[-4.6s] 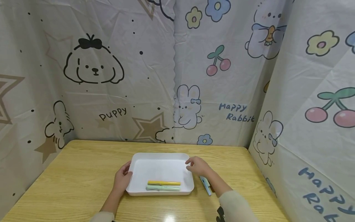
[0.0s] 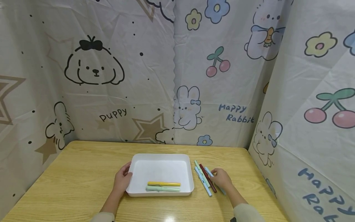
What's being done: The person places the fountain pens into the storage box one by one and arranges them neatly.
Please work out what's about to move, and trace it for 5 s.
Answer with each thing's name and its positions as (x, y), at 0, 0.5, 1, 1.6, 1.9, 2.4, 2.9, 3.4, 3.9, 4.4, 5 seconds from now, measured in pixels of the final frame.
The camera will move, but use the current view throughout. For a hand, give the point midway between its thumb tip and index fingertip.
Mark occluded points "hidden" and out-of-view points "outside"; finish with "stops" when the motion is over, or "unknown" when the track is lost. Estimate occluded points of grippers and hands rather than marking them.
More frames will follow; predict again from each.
light blue fountain pen: (216, 181) (217, 180) (218, 178) (218, 176) (217, 176) (217, 176) (215, 174) (214, 173) (211, 173) (210, 173) (208, 172)
right hand: (210, 173) (211, 173) (212, 172) (212, 171) (212, 171) (211, 170) (209, 169) (208, 169) (204, 169) (203, 168) (201, 168)

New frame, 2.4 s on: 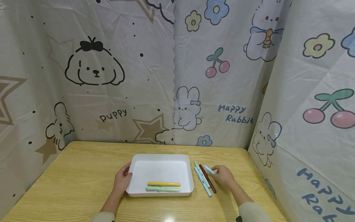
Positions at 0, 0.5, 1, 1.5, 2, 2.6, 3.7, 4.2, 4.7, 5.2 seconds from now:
light blue fountain pen: (217, 176) (215, 174) (213, 173) (211, 173) (210, 173) (208, 172) (202, 170) (198, 170) (192, 171) (188, 171)
right hand: (211, 171) (209, 169) (208, 169) (204, 169) (203, 169) (201, 168) (195, 167) (192, 168) (186, 168) (182, 168)

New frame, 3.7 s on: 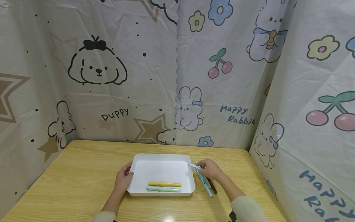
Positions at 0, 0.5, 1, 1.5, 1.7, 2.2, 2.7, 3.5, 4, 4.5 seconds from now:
light blue fountain pen: (204, 171) (200, 170) (194, 171) (189, 171) (187, 171) (180, 173) (175, 175) (171, 177) (168, 178) (167, 178)
right hand: (197, 167) (193, 168) (187, 169) (184, 169) (181, 169) (174, 171) (169, 173) (166, 175) (164, 176) (162, 177)

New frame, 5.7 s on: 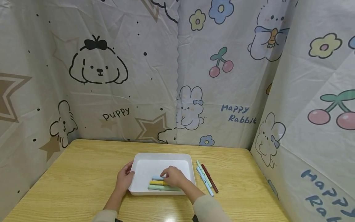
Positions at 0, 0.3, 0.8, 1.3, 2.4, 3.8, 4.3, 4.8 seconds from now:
right hand: (163, 176) (163, 175) (166, 172) (172, 167) (190, 161) (207, 169) stops

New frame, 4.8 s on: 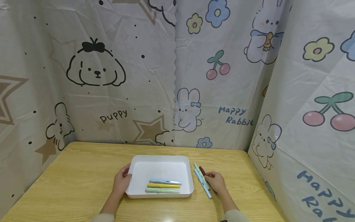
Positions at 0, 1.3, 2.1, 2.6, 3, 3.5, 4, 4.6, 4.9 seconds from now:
dark red fountain pen: (209, 181) (210, 180) (214, 178) (214, 175) (214, 174) (212, 172) (207, 171) (201, 170) (198, 169)
right hand: (205, 173) (205, 174) (209, 173) (209, 171) (209, 170) (206, 169) (201, 168) (196, 167) (192, 167)

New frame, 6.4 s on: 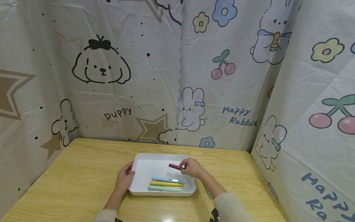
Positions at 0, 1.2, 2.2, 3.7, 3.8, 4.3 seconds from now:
dark red fountain pen: (185, 170) (174, 174) (171, 176) stops
right hand: (180, 169) (169, 172) (167, 175) (168, 173) (168, 172) (172, 168)

